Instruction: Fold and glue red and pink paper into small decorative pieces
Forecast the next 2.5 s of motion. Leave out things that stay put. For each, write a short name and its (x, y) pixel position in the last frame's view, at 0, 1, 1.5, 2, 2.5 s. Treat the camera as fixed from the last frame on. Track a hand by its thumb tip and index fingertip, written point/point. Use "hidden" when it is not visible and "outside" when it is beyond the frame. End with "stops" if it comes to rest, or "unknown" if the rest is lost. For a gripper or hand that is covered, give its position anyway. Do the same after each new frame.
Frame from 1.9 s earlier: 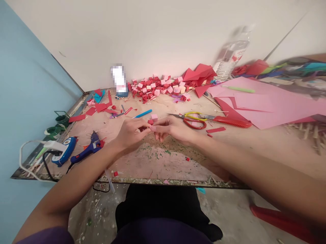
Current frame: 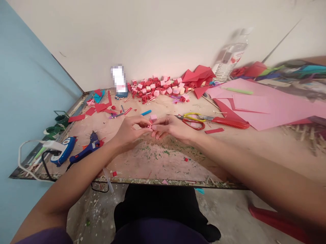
pink pleated paper strip: (151, 127) (151, 129) (150, 134) stops
left hand: (154, 129)/(152, 127) (155, 132)/(151, 131) (158, 142)/(152, 135) (157, 138)/(147, 136) (154, 131)/(146, 134)
right hand: (149, 128)/(150, 131) (152, 129)/(152, 130) (149, 136)/(151, 139) (147, 132)/(150, 136) (147, 136)/(149, 134)

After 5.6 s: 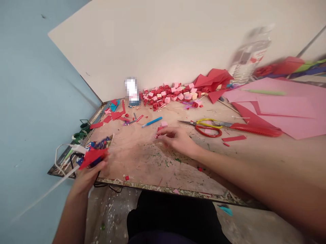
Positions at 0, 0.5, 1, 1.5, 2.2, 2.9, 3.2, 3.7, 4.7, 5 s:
pink pleated paper strip: (156, 137) (153, 142) (150, 145) (150, 146) (150, 146) (150, 146) (151, 146) (152, 146) (169, 120) (172, 116)
blue hot glue gun: (96, 154) (121, 158) (124, 158) (125, 159) (125, 159) (125, 159) (125, 159) (125, 159) (104, 142) (106, 144)
left hand: (103, 161)/(104, 158) (130, 162)/(129, 168) (132, 164)/(128, 174) (133, 164)/(128, 175) (135, 164)/(129, 173) (134, 165)/(129, 175) (134, 165)/(128, 175) (133, 165)/(133, 169) (107, 150)/(104, 139) (104, 149)/(104, 140)
right hand: (157, 137)/(155, 138) (155, 140)/(153, 143) (153, 144)/(151, 147) (152, 145)/(151, 148) (153, 145)/(151, 147) (153, 146)/(151, 148) (154, 145)/(151, 148) (154, 146)/(152, 148) (169, 119)/(169, 120) (173, 116)/(173, 114)

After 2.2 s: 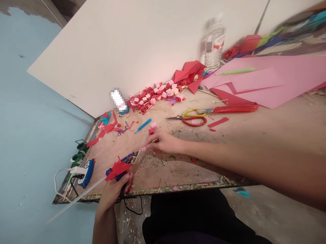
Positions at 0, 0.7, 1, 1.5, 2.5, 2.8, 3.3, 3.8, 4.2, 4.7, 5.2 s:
pink pleated paper strip: (144, 149) (144, 149) (144, 149) (144, 149) (153, 120) (156, 116) (158, 113) (158, 109) (150, 126) (148, 139) (149, 138)
small pink paper box: (154, 125) (154, 125) (154, 125) (154, 125) (154, 125) (154, 125) (154, 125) (150, 127) (154, 150) (152, 147) (151, 147)
blue hot glue gun: (121, 168) (121, 168) (122, 168) (123, 168) (102, 156) (105, 157) (101, 160) stops
left hand: (130, 171)/(128, 181) (130, 171)/(128, 183) (130, 171)/(128, 183) (130, 172)/(132, 176) (105, 163)/(101, 153) (103, 163)/(102, 154) (149, 127)/(150, 121) (151, 124)/(153, 124) (154, 149)/(153, 146) (148, 150)/(152, 145) (153, 149)/(152, 149)
right hand: (145, 148)/(145, 150) (145, 148)/(145, 151) (146, 148)/(145, 151) (146, 148)/(145, 151) (153, 120)/(153, 120) (156, 116)/(157, 114) (157, 115)/(160, 112) (157, 109)/(158, 108) (153, 123)/(153, 125) (152, 136)/(153, 138) (153, 133)/(153, 137)

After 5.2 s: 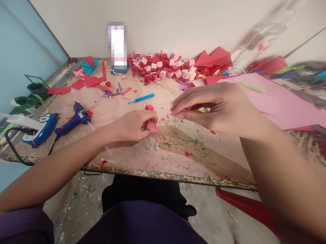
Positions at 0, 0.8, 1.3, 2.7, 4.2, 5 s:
pink pleated paper strip: (167, 117) (164, 125) (161, 131) (161, 131) hidden hidden
small pink paper box: (151, 126) (161, 132) stops
left hand: (154, 129)/(153, 129) (161, 138)/(161, 128) (162, 138)/(160, 130) (165, 140)/(159, 129) (165, 140)/(156, 128) (164, 139)/(154, 127)
right hand: (177, 113)/(174, 118) (182, 130)/(176, 140) (180, 134)/(169, 142) (168, 131)/(168, 141) unknown

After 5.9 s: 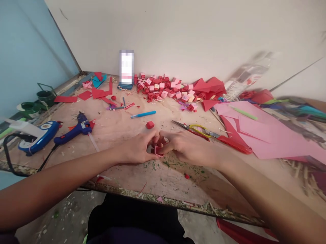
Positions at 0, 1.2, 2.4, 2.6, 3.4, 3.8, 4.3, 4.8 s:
pink pleated paper strip: hidden (156, 134) hidden hidden hidden hidden hidden (157, 126)
small pink paper box: (158, 152) (156, 139) (158, 133) (158, 136) (156, 137) (159, 134) (163, 130) (157, 131)
blue hot glue gun: (77, 129) (77, 129) (77, 129) (77, 129) (79, 125) (78, 118) (135, 114) (131, 117)
left hand: (164, 157)/(153, 144) (162, 146)/(154, 131) (161, 135)/(157, 136) (161, 136)/(156, 137) (81, 132)/(79, 126) (80, 117)/(87, 118) (139, 114)/(140, 118) (132, 114)/(136, 122)
right hand: (176, 148)/(161, 159) (159, 133)/(154, 133) (159, 134)/(155, 135) (158, 135)/(154, 136) (156, 135)/(153, 137) (160, 131)/(158, 133) (166, 127)/(163, 129) (159, 128)/(158, 130)

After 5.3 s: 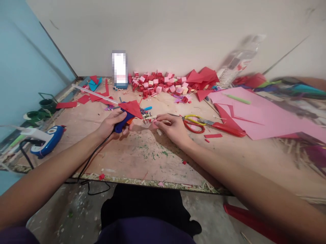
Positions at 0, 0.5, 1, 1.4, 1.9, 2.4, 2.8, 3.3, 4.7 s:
pink pleated paper strip: (153, 121) (154, 120) (154, 119) (155, 120) (158, 116) (159, 116) (161, 115) (159, 116) (159, 124)
small pink paper box: (155, 125) (155, 125) (155, 124) (156, 124) (158, 121) (160, 120) (162, 119) (159, 118) (159, 129)
blue hot glue gun: (128, 115) (128, 115) (127, 115) (127, 115) (123, 110) (117, 109) (113, 113) (100, 121) (99, 122)
left hand: (130, 111)/(132, 119) (129, 112)/(131, 118) (129, 112)/(130, 118) (130, 112)/(131, 117) (124, 107)/(127, 115) (122, 113)/(120, 104) (116, 120)/(108, 98) (100, 114)/(96, 112) (148, 119)/(150, 108)
right hand: (154, 121)/(155, 124) (155, 122)/(155, 123) (155, 121)/(156, 122) (156, 120)/(155, 121) (157, 118)/(157, 117) (159, 119)/(159, 119) (161, 118)/(160, 119) (160, 118)/(158, 119) (158, 124)/(157, 127)

